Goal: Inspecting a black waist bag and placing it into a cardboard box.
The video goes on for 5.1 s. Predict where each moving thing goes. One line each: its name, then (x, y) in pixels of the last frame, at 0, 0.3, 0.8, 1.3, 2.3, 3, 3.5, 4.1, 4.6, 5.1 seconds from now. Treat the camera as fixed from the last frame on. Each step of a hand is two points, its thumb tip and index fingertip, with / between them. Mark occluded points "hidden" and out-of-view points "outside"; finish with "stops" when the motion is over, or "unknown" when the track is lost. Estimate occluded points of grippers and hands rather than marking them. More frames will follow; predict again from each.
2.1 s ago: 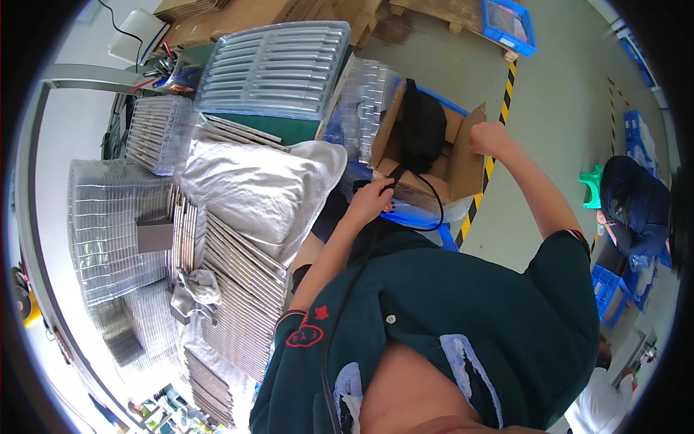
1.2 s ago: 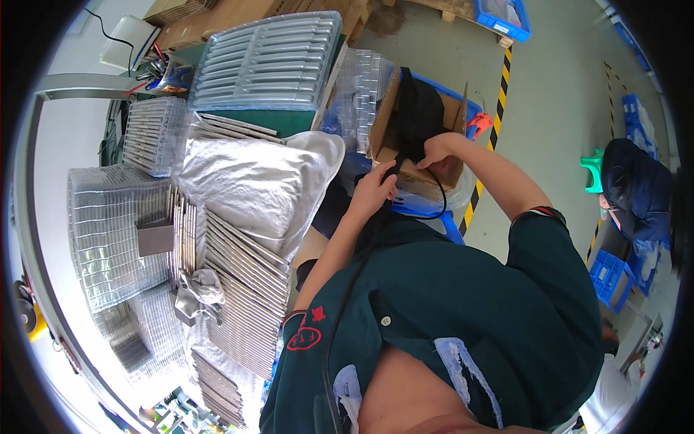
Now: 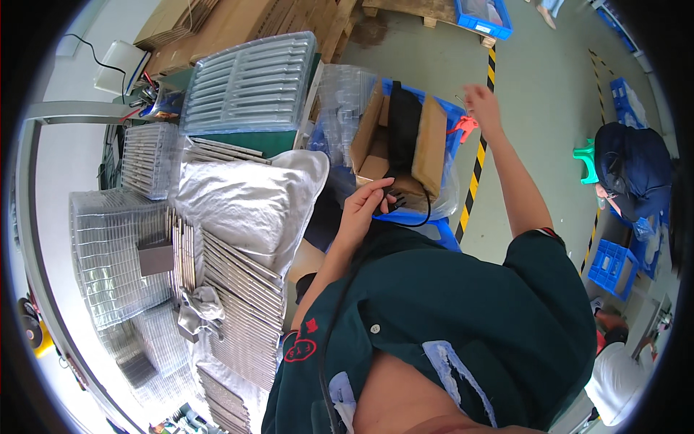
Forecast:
black waist bag: (404, 128) (404, 128) (404, 128) (402, 126) (402, 127) (460, 129) (409, 142) (415, 128) (462, 118) (456, 131)
left hand: (382, 192)/(393, 181) (382, 193)/(393, 183) (381, 192)/(392, 181) (387, 190)/(398, 179) (382, 188)/(395, 173) (416, 184)/(407, 160) (403, 200)/(405, 180) (378, 177)/(348, 170) (396, 174)/(365, 139) (350, 149)/(348, 157)
right hand: (463, 98)/(462, 98) (465, 128)/(468, 120) (472, 124)/(479, 118) (404, 128)/(409, 119) (412, 117)/(416, 125) (486, 113)/(477, 121) (421, 122)/(421, 129) (430, 113)/(428, 121) (491, 113)/(481, 120) (488, 127)/(475, 134)

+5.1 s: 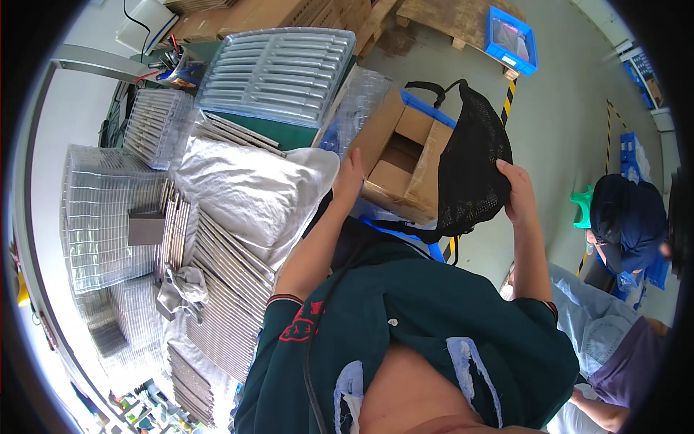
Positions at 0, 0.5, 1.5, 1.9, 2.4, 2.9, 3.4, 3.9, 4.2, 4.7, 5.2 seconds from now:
black waist bag: (474, 161) (449, 161) (408, 146) (412, 144) (422, 142) stops
brown cardboard box: (402, 156) (391, 147) (420, 161) (420, 163) (418, 166) (414, 162) (416, 157) stops
left hand: (361, 154)/(356, 161) (383, 154)/(383, 154) (399, 202)/(406, 194) (386, 191)/(389, 188) (384, 181)/(384, 179) (378, 183)/(376, 166) (383, 184)/(378, 164) (381, 193)/(379, 174) (382, 192)/(379, 174) (382, 196)/(384, 186) (383, 197)/(387, 191)
right hand: (500, 160)/(486, 164) (474, 156)/(461, 160) (419, 142)/(425, 154) (427, 136)/(430, 149) (420, 142)/(430, 154) (413, 140)/(428, 159) (488, 119)/(498, 116) (479, 155)/(488, 150) (489, 162)/(497, 156) (480, 158)/(493, 154) (472, 140)/(490, 146)

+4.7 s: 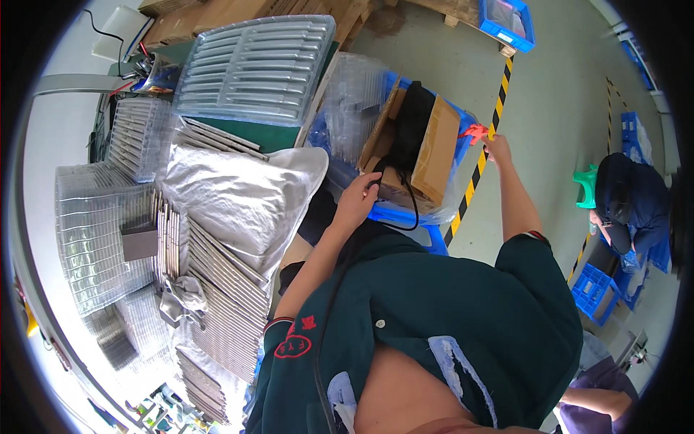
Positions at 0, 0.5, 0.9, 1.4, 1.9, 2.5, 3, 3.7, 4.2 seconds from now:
brown cardboard box: (411, 145) (411, 145) (411, 145) (411, 150) (428, 150) (412, 145) stops
red strap with metal hook: (477, 132) (481, 129) (478, 126) (479, 121) (479, 121) (480, 117) (477, 125) (475, 124) (473, 133)
left hand: (376, 187)/(378, 176) (377, 189)/(381, 181) (385, 190)/(387, 182) (422, 217)/(429, 196) (393, 180)/(391, 158) (386, 186)/(386, 168) (382, 191)/(383, 176) stops
right hand: (479, 139)/(493, 134) (470, 121)/(489, 126) (470, 124)/(486, 124) (431, 145)/(453, 125) (473, 161)/(480, 141) (481, 120)/(494, 103) (479, 130)/(483, 122) (475, 130)/(482, 105) (471, 134)/(480, 131)

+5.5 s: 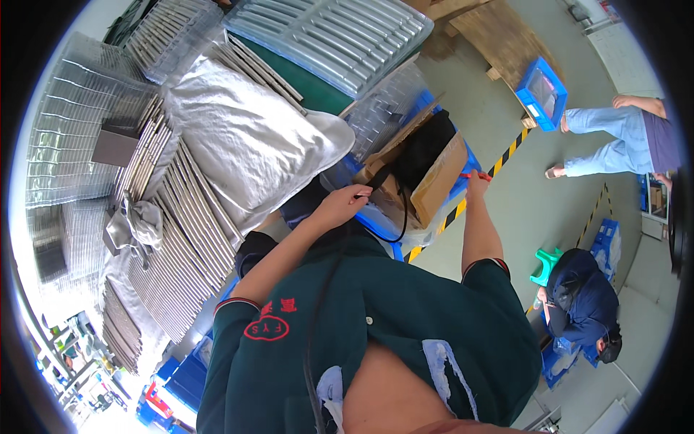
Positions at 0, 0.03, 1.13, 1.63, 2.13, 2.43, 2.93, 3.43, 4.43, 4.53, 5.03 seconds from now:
black waist bag: (423, 152) (423, 152) (423, 152) (423, 152) (423, 152) (423, 152) (420, 137) (424, 134) (420, 153) (418, 154) (411, 159)
brown cardboard box: (418, 169) (418, 169) (402, 152) (401, 153) (413, 158) stops
left hand: (365, 199)/(369, 188) (365, 199)/(369, 188) (362, 144)/(353, 137) (360, 138)/(346, 136) (361, 141)/(349, 146) (357, 144)/(349, 166) (375, 175)/(375, 166) (380, 190)/(382, 184) (397, 166)/(399, 152) (395, 165)/(399, 152) (385, 182)/(392, 178)
right hand: (471, 166)/(477, 172) (472, 167)/(477, 171) (431, 160)/(431, 160) (421, 157)/(445, 145) (466, 191)/(477, 172) (435, 192)/(437, 177) (399, 154)/(410, 175) (430, 148)/(436, 162) (436, 150)/(434, 165) (428, 153)/(429, 167) (415, 170)/(424, 185)

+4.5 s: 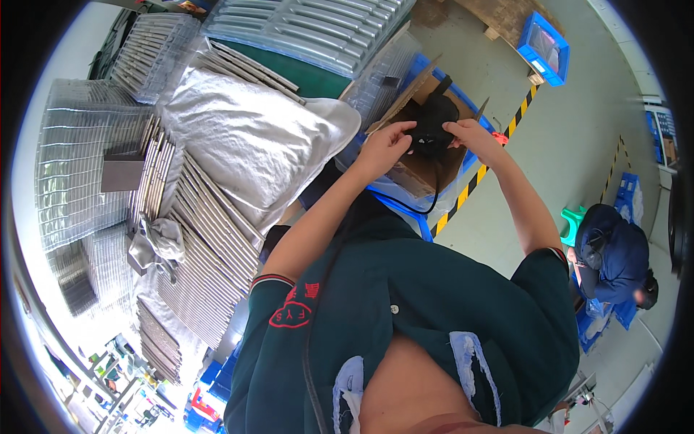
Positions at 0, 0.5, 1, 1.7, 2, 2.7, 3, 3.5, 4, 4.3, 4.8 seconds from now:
black waist bag: (433, 126) (430, 129) (437, 136) (442, 134) (428, 136) (437, 136) (439, 136) (433, 134) (429, 140) (430, 139) (421, 137)
brown cardboard box: (425, 139) (425, 139) (425, 139) (425, 139) (425, 139) (442, 137) (438, 138) (436, 133) (430, 123) (427, 123) (430, 129)
left hand: (410, 140)/(413, 126) (403, 159)/(409, 153) (421, 168)/(426, 153) (415, 164)/(422, 149) (396, 166)/(399, 156) (386, 184)/(397, 154) (386, 187)/(400, 157) (386, 188)/(402, 161) (392, 192)/(408, 166) (396, 192)/(409, 167) (392, 190)/(399, 159)
right hand: (443, 124)/(446, 138) (432, 143)/(443, 157) (443, 137)/(452, 150) (443, 132)/(451, 149) (423, 143)/(438, 158) (435, 133)/(443, 152) (420, 187)/(434, 188) (439, 121)/(447, 137) (413, 124)/(423, 120) (419, 120)/(431, 118) (421, 114)/(430, 119)

